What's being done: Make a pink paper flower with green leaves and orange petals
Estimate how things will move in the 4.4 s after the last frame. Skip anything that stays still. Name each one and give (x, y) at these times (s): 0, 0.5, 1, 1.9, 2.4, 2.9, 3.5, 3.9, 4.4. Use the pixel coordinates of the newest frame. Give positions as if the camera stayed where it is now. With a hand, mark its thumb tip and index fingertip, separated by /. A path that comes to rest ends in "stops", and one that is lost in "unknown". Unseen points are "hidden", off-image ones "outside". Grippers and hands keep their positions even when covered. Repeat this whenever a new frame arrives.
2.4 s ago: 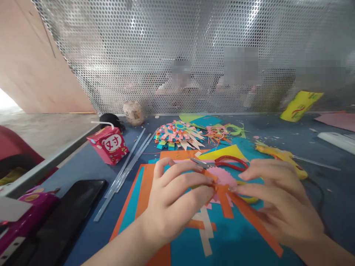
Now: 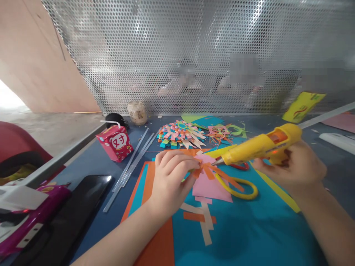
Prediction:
pink paper flower with green center and orange petals: (205, 165) (204, 165) (204, 164) (203, 163) (203, 159) (201, 160) (205, 163) (217, 175) (213, 175)
yellow hot glue gun: (263, 146) (259, 146) (260, 146) (261, 145) (258, 138) (269, 147) (281, 156) stops
left hand: (195, 168)/(199, 171) (195, 167)/(199, 169) (193, 167)/(197, 169) (193, 166)/(195, 168) (191, 163)/(193, 164) (193, 164)/(190, 162) (197, 164)/(194, 164) (201, 177)/(208, 179) (200, 176)/(208, 178)

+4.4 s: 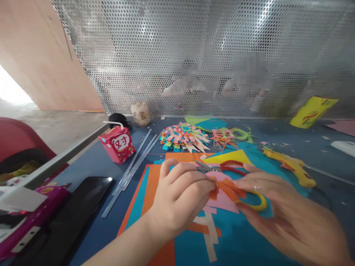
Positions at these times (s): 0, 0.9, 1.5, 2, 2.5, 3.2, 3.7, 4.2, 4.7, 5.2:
left hand: (206, 184)/(215, 189) (204, 183)/(215, 187) (207, 185)/(216, 189) (209, 187)/(218, 191) (210, 185)/(214, 186) (218, 185)/(208, 182) (217, 186)/(208, 183) (218, 188)/(208, 184) (219, 186)/(208, 182) (217, 185)/(208, 181)
right hand: (244, 198)/(237, 187) (240, 193)/(231, 183) (237, 191)/(230, 182) (235, 191)/(226, 181) (236, 186)/(235, 177) (234, 174)/(233, 171) (233, 169)/(231, 167) (233, 172)/(233, 171) (231, 170)/(233, 162) (235, 167)/(233, 162)

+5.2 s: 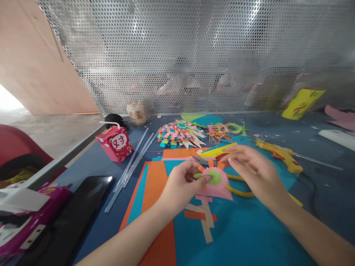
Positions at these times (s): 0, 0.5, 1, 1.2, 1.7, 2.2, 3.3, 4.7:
left hand: (212, 176)/(203, 173) (204, 181)/(203, 190) (211, 192)/(208, 200) (212, 192)/(207, 201) (214, 194)/(209, 204) (214, 193)/(211, 200) (215, 173)/(201, 173) (214, 176)/(202, 176)
right hand: (227, 158)/(225, 154) (227, 168)/(223, 186) (220, 171)/(226, 182) (219, 173)/(227, 182) (218, 175)/(225, 181) (218, 176)/(225, 181) (223, 163)/(217, 165) (224, 162)/(217, 164)

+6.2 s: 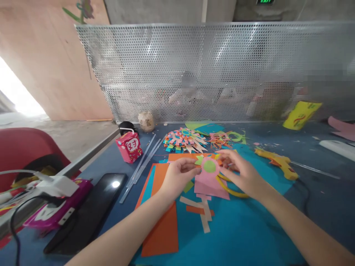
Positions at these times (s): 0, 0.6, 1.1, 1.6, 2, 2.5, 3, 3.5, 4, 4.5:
pink paper flower with green center and orange petals: (209, 166) (214, 174) (216, 171) (210, 180) (200, 179) stops
small green paper piece: (189, 185) (189, 185) (189, 185) (186, 183) (184, 181) (195, 175) (194, 174) (200, 184) (202, 180) (203, 180)
left hand: (203, 170)/(198, 163) (192, 153)/(191, 147) (201, 207)/(200, 191) (188, 186)/(187, 164) (190, 183)/(186, 164) (189, 171)/(190, 170) (191, 169)/(187, 167) (201, 183)/(195, 168) (205, 189)/(198, 173) (203, 185)/(198, 175)
right hand: (218, 167)/(216, 155) (216, 166)/(216, 166) (219, 162)/(219, 162) (215, 171)/(211, 169) (215, 181)/(204, 172) (211, 215)/(198, 219) (209, 198)/(198, 199) (205, 189)/(200, 170) (208, 180)/(211, 178) (206, 180)/(210, 172)

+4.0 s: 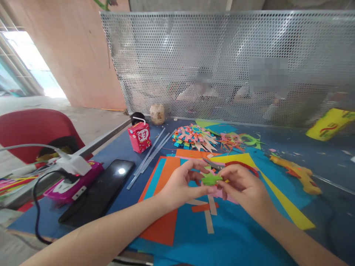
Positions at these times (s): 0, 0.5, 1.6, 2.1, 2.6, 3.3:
scissors with red and yellow handles: (232, 166) (232, 166) (232, 166) (232, 166) (229, 172) (230, 164)
small green paper piece: (211, 179) (211, 179) (208, 185) (209, 174) (195, 160) (196, 161)
left hand: (214, 189)/(207, 171) (212, 185)/(207, 173) (213, 192)/(213, 169) (210, 178)/(202, 166) (201, 165)/(192, 162) (199, 163)/(192, 163)
right hand: (218, 180)/(221, 178) (216, 180)/(221, 172) (216, 184)/(219, 188) (213, 183)/(213, 194) (237, 176)/(235, 166) (249, 170)/(243, 167)

